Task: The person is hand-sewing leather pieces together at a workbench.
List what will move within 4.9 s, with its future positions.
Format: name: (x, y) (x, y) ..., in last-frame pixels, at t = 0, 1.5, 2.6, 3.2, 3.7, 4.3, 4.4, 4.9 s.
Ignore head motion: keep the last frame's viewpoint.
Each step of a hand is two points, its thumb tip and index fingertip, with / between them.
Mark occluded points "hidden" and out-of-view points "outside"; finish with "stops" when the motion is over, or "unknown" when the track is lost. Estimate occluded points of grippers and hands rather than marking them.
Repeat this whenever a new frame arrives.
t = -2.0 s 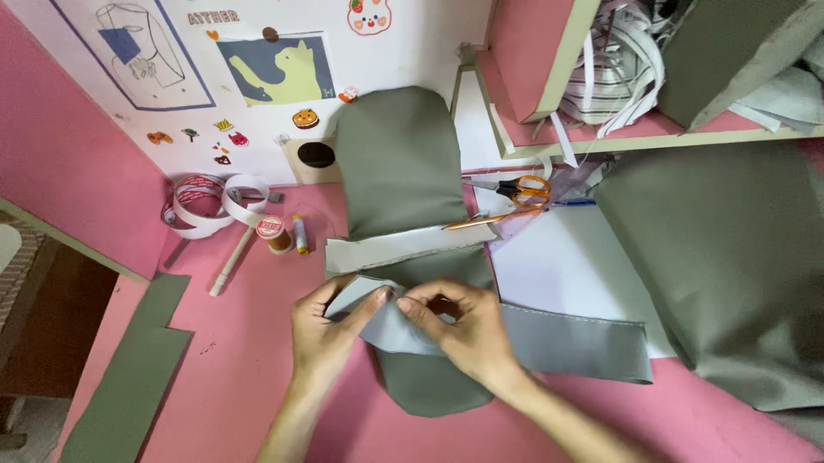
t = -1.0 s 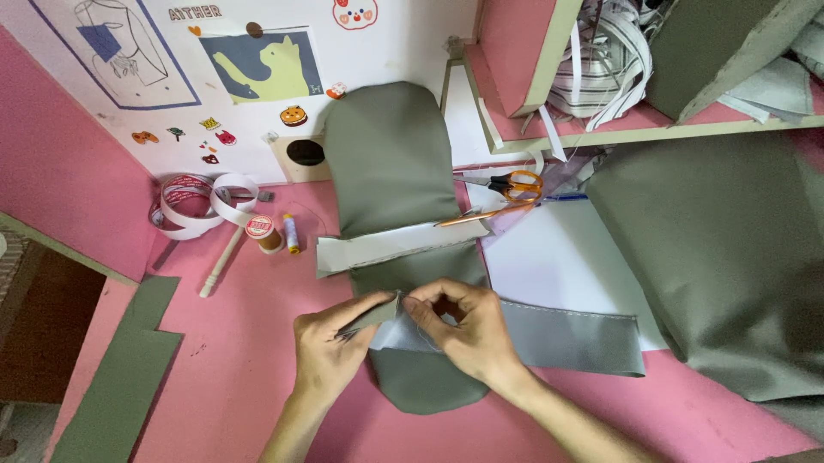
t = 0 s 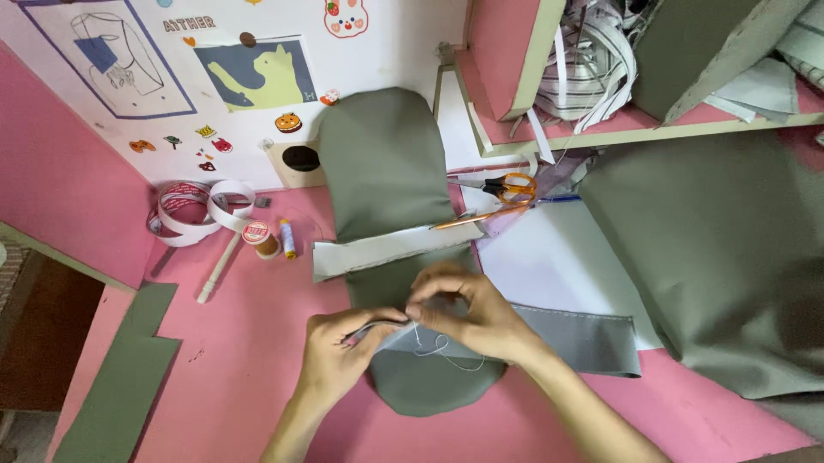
long grey stitched leather strip: (521, 329) (474, 331) (508, 338) (508, 339) (509, 339) stops
sewing needle with white thread: (413, 322) (771, 235) (411, 306) (413, 309) (412, 311) stops
left hand: (394, 320)/(402, 319) (377, 303)/(374, 295) (393, 314)/(390, 314) (394, 317)/(393, 313) (397, 316)/(397, 313) (402, 322)/(399, 321) (405, 323)/(401, 323) (404, 321)/(391, 332)
right hand: (412, 306)/(410, 305) (815, 220)/(788, 235) (421, 297)/(416, 301) (421, 300)/(418, 306) (425, 301)/(418, 309) (448, 307)/(422, 315) (444, 306)/(421, 319) (429, 303)/(420, 314)

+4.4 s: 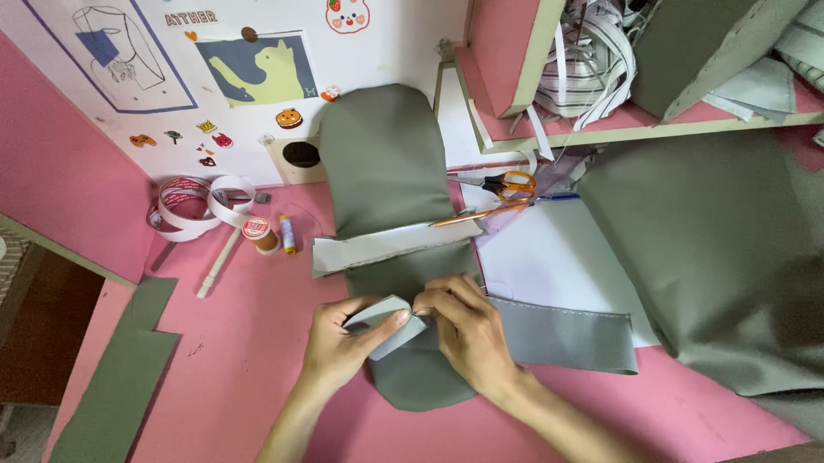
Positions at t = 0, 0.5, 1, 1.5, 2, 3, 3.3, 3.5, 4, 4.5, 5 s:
long grey stitched leather strip: (511, 331) (513, 329) (511, 330) (463, 324) (465, 324) (485, 323) (486, 323) (488, 323) (517, 321) (464, 321) (468, 324)
sewing needle with white thread: (415, 310) (415, 309) (408, 311) (698, 272) (567, 276) (375, 282) (375, 281) (381, 284) (396, 306) (546, 199) (695, 209)
left hand: (404, 316)/(401, 316) (404, 314)/(390, 325) (401, 314)/(387, 322) (355, 278)/(349, 288) (351, 275)/(349, 283) (359, 280)/(354, 285) (361, 283)/(357, 278) (370, 296)/(370, 287) (385, 305)/(386, 300) (381, 298)/(373, 299) (372, 291)/(368, 290)
right hand: (444, 299)/(421, 311) (429, 296)/(419, 307) (421, 306)/(404, 311) (749, 299)/(757, 279) outside (382, 289)/(378, 283) (384, 289)/(381, 285) (388, 288)/(384, 287) (396, 298)/(394, 296) (573, 199)/(571, 198) (702, 200)/(713, 204)

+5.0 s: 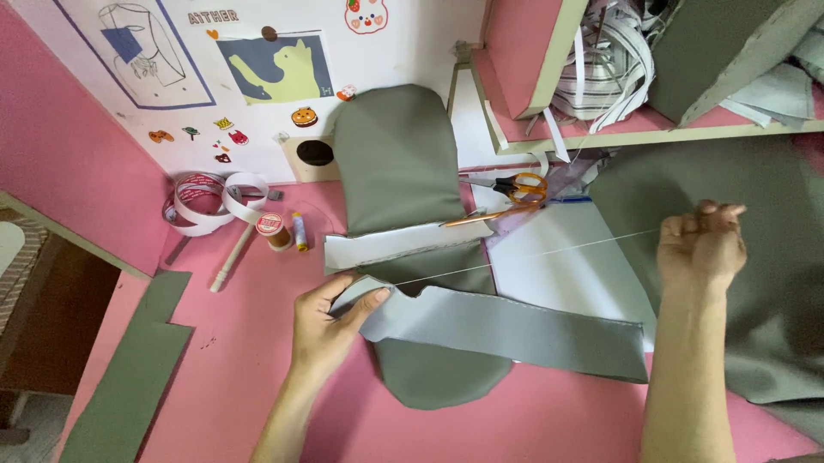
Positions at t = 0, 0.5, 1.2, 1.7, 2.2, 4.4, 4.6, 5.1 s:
long grey stitched leather strip: (480, 327) (482, 328) (509, 332) (511, 334) (513, 334) (476, 325) (472, 324) (495, 330)
sewing needle with white thread: (711, 216) (731, 214) (409, 291) (410, 294) (410, 299) hidden hidden (388, 285)
left hand: (384, 291)/(380, 290) (385, 296)/(385, 285) (388, 294)/(389, 294) (390, 298)/(393, 294) (396, 302)/(397, 299) (379, 285)/(378, 279) (371, 281)/(371, 272) (372, 282)/(371, 278)
right hand: (718, 207)/(730, 212) (727, 200)/(734, 207) (416, 290)/(412, 288) (416, 290)/(413, 292) (430, 289)/(415, 297) unknown

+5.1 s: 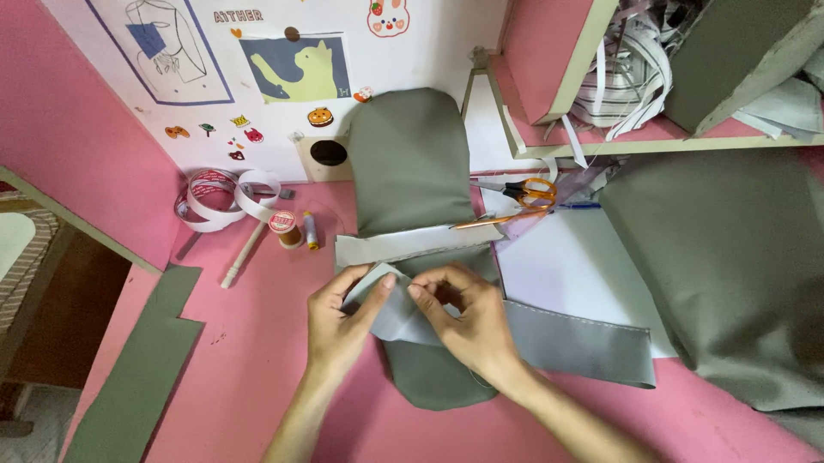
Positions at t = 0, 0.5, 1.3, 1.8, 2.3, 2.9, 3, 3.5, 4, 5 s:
long grey stitched leather strip: (514, 333) (515, 333) (525, 330) (533, 329) (549, 330) (493, 327) (492, 328) (490, 329) (493, 330) (535, 336)
sewing needle with white thread: (408, 284) (409, 280) (418, 281) (417, 295) (435, 285) (588, 208) (644, 208) (745, 241) (574, 229) (442, 300)
left hand: (392, 281)/(390, 277) (393, 282)/(390, 276) (393, 296)/(403, 286) (400, 293)/(403, 283) (409, 302)/(418, 298) (386, 279)/(387, 275) (383, 277)/(382, 272) (380, 279)/(374, 273) (395, 287)/(393, 276) (424, 309)/(422, 303)
right hand: (414, 291)/(414, 285) (416, 289)/(415, 287) (423, 284)/(418, 284) (415, 305)/(421, 315) (438, 282)/(429, 285) (622, 209)/(613, 210) (676, 206)/(662, 207) (752, 234)/(765, 247) (582, 235)/(595, 220) (447, 293)/(444, 297)

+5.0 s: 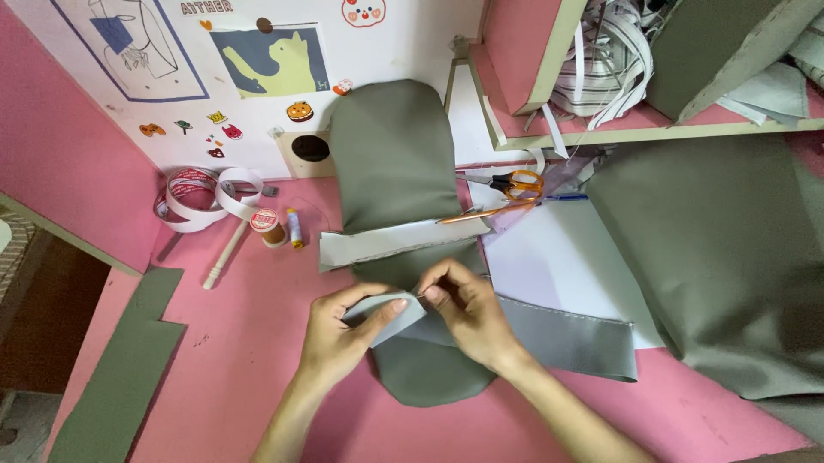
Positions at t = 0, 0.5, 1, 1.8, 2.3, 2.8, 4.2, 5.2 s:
long grey stitched leather strip: (515, 328) (522, 334) (519, 334) (519, 333) (519, 332) (526, 328) (459, 319) (503, 330)
sewing needle with white thread: (421, 295) (422, 290) (421, 296) (422, 299) (419, 303) (423, 300) (747, 214) (397, 291)
left hand: (402, 305)/(402, 299) (401, 309)/(400, 301) (397, 302)/(395, 299) (401, 305)/(398, 300) (405, 308)/(402, 301) (403, 305)/(398, 299) (333, 261)/(330, 258) (385, 287)/(380, 278)
right hand: (426, 287)/(424, 292) (428, 278)/(428, 281) (428, 285)/(423, 289) (428, 287)/(419, 296) (432, 291)/(419, 303) (422, 290)/(426, 294) (743, 201)/(761, 207) (405, 303)/(401, 300)

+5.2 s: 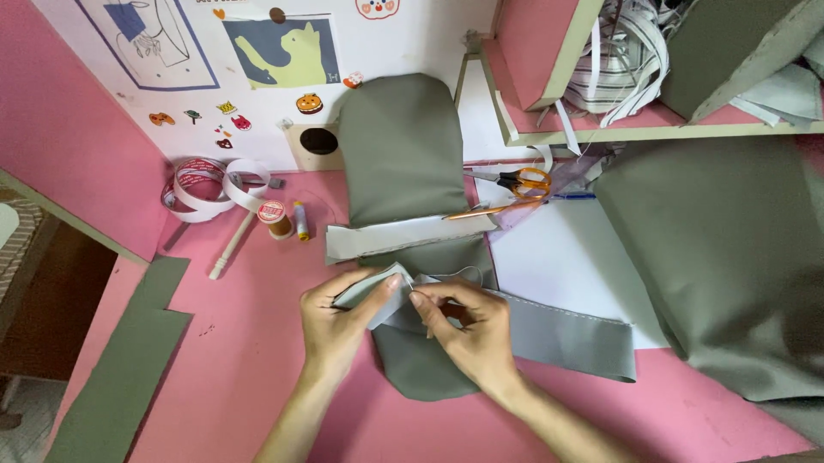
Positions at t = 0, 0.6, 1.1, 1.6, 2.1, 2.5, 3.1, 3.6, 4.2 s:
long grey stitched leather strip: (514, 328) (514, 329) (519, 328) (544, 329) (476, 321) (470, 320) (474, 322) (519, 333) (519, 332)
sewing needle with white thread: (408, 286) (410, 288) (414, 286) (429, 308) (596, 213) (762, 223) (773, 230) (424, 293) (425, 287)
left hand: (395, 282)/(390, 273) (397, 282)/(392, 279) (401, 289)/(397, 281) (415, 310)/(418, 304) (394, 288)/(388, 279) (371, 273)/(367, 265) (379, 281)/(378, 263) (396, 286)/(397, 272) (407, 292)/(404, 274)
right hand: (415, 298)/(412, 295) (416, 299)/(412, 294) (418, 298)/(416, 298) (428, 294)/(423, 296) (607, 209)/(611, 212) (760, 209)/(775, 214) (746, 223)/(766, 234) (427, 300)/(430, 303) (427, 296)/(427, 302)

